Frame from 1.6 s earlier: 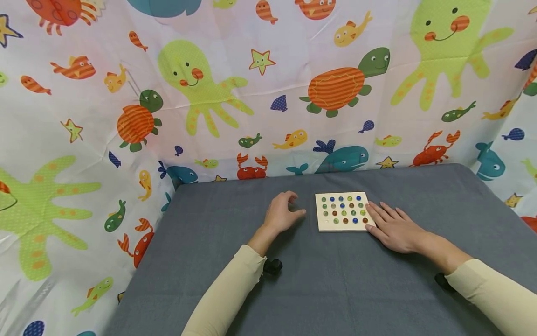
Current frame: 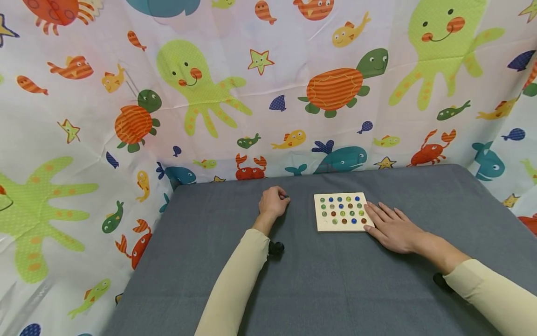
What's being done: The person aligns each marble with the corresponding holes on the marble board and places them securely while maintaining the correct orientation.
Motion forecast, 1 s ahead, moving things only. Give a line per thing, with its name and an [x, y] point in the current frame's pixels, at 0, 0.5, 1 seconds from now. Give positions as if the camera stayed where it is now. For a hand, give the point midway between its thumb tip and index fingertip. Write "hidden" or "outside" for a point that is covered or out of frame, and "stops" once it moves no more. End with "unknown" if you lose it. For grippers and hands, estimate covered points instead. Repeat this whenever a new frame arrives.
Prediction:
dark blue glass marble: [287, 197] [297, 203] hidden
left hand: [289, 196] [300, 204] unknown

